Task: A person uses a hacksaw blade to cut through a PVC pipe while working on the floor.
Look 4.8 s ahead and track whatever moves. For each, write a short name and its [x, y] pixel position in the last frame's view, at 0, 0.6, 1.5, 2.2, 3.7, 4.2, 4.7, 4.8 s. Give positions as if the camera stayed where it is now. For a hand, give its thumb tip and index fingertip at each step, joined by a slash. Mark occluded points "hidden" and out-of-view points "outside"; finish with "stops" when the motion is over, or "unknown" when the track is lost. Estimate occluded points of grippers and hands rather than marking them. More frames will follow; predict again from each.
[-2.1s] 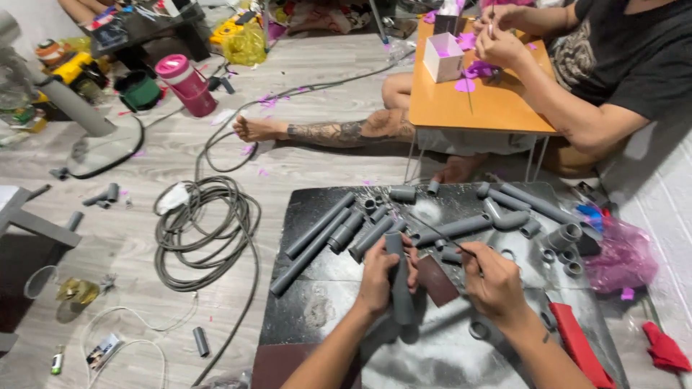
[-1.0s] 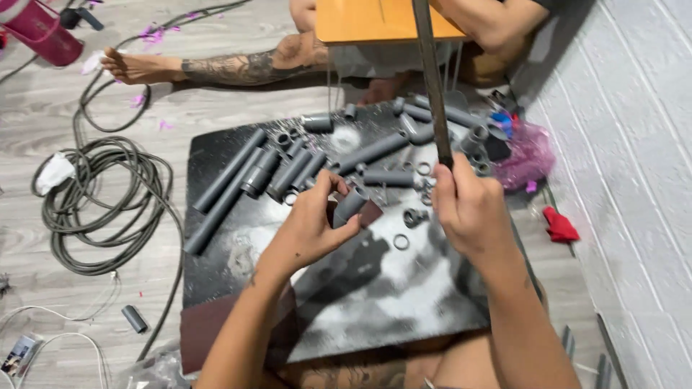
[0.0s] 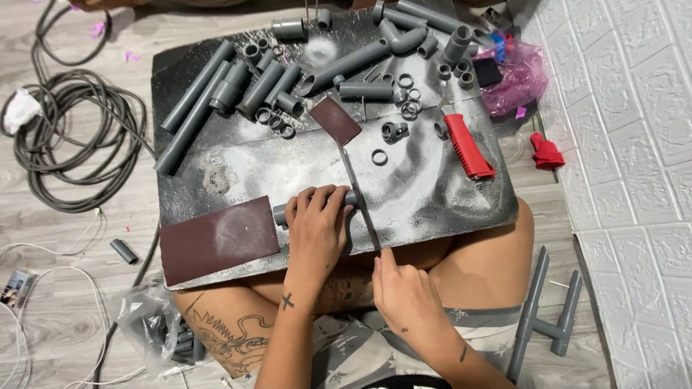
hacksaw blade: [362, 202] [354, 197] [358, 198] [357, 197] [350, 192] [351, 180] stops
right hand: [380, 266]/[387, 265] [375, 263]/[378, 248] [379, 269]/[386, 270] [375, 266]/[381, 269] [372, 251]/[374, 233] [372, 245]/[374, 243] stops

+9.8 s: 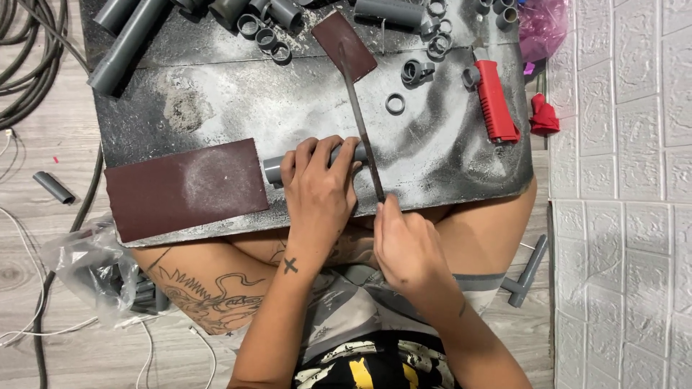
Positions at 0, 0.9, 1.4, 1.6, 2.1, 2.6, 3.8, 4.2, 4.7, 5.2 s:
hacksaw blade: [363, 130] [361, 123] [360, 126] [367, 145] [366, 149] [364, 150] [349, 103] [364, 150] [360, 150] [340, 108]
left hand: [361, 158]/[357, 138] [360, 158]/[357, 137] [359, 157]/[356, 138] [359, 157]/[356, 136] [350, 161]/[346, 132] [350, 159]/[344, 132] [348, 159]/[341, 129] [346, 155]/[339, 128] [342, 157]/[334, 129] [341, 156]/[333, 127]
right hand: [383, 207]/[387, 203] [381, 199]/[384, 204] [379, 200]/[388, 207] [390, 218]/[397, 222] [390, 226]/[397, 214] [387, 222]/[396, 214] [374, 186]/[385, 191] [393, 230]/[400, 214] [384, 234]/[395, 213] [368, 186]/[377, 186]

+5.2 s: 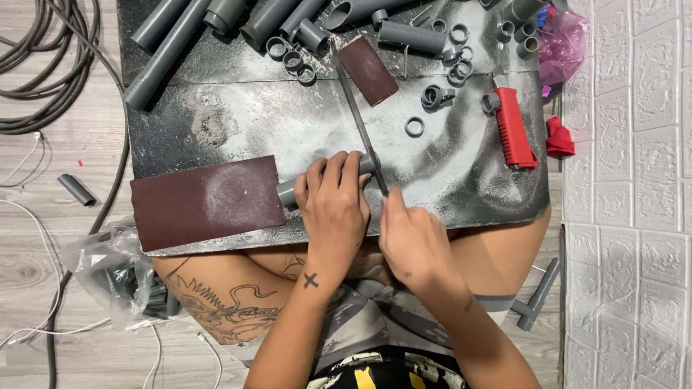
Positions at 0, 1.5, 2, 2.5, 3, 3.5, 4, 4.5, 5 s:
short gray PVC pipe: [327, 178] [337, 176] [331, 166] [195, 188] outside [243, 231] [366, 225] [376, 224] [374, 220]
hacksaw blade: [362, 132] [437, 146] [381, 103] [343, 97] [393, 114] [361, 121] stops
small gray PVC ring: hidden hidden hidden hidden hidden [369, 180] [398, 193] stops
left hand: [361, 177]/[355, 150] [372, 175]/[364, 149] [371, 159]/[363, 141] [276, 172]/[246, 124] [78, 294]/outside [318, 219]/[218, 169] [415, 226]/[361, 158] [424, 226]/[372, 162] [416, 220]/[367, 161]
right hand: [385, 207]/[394, 207] [468, 205]/[467, 203] [436, 139]/[442, 126] [402, 120]/[402, 107] [427, 152]/[420, 120] [370, 199]/[385, 176] [400, 216]/[422, 198] [407, 210]/[438, 160] [407, 209]/[430, 166]

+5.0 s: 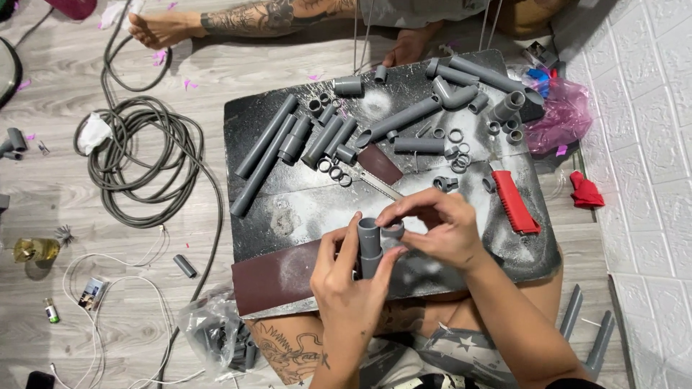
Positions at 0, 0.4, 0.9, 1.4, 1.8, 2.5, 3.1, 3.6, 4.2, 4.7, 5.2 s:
short gray PVC pipe: [370, 251] [371, 235] [364, 237] [364, 231] stops
hacksaw blade: [378, 184] [378, 184] [397, 195] [400, 195] [420, 199] [399, 218] [398, 219] [409, 237] [402, 220] [397, 213] [398, 213]
small gray PVC ring: [393, 230] [408, 170] [388, 141] stops
left hand: [400, 249]/[360, 214] [385, 245]/[366, 224] [394, 235]/[389, 218] [395, 229]/[388, 217] [389, 224]/[381, 211] [386, 225]/[378, 211] [386, 225]/[379, 212] [394, 226]/[384, 216] stops
right hand: [394, 243]/[401, 213] [419, 195]/[407, 179] [459, 239]/[452, 223] [461, 237]/[451, 221] [449, 242]/[452, 244] [426, 278]/[429, 279] [419, 280]/[421, 273] [431, 303]/[438, 298] [422, 281]/[428, 281] [414, 276]/[423, 271] [418, 272]/[422, 273]

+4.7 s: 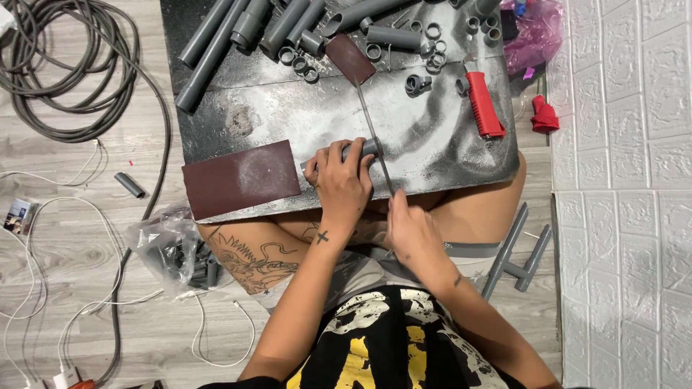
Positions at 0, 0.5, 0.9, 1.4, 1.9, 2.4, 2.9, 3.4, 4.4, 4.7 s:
hacksaw blade: [374, 138] [375, 138] [372, 129] [374, 134] [384, 171] [366, 122] [370, 137] [390, 174] [357, 107] [380, 155]
left hand: [374, 153]/[363, 139] [373, 149]/[363, 137] [373, 147]/[362, 134] [374, 148]/[362, 135] [373, 149]/[361, 138] [371, 149]/[360, 136] [371, 148]/[358, 135] [368, 144]/[356, 133] [361, 147]/[348, 135] [364, 148]/[350, 137]
right hand: [391, 202]/[398, 198] [395, 197]/[397, 200] [393, 195]/[398, 186] [393, 193]/[398, 191] [405, 238]/[412, 230] [385, 183]/[388, 178] [400, 189]/[399, 192] [417, 236]/[424, 224] [393, 200]/[400, 197] [409, 227]/[414, 221]

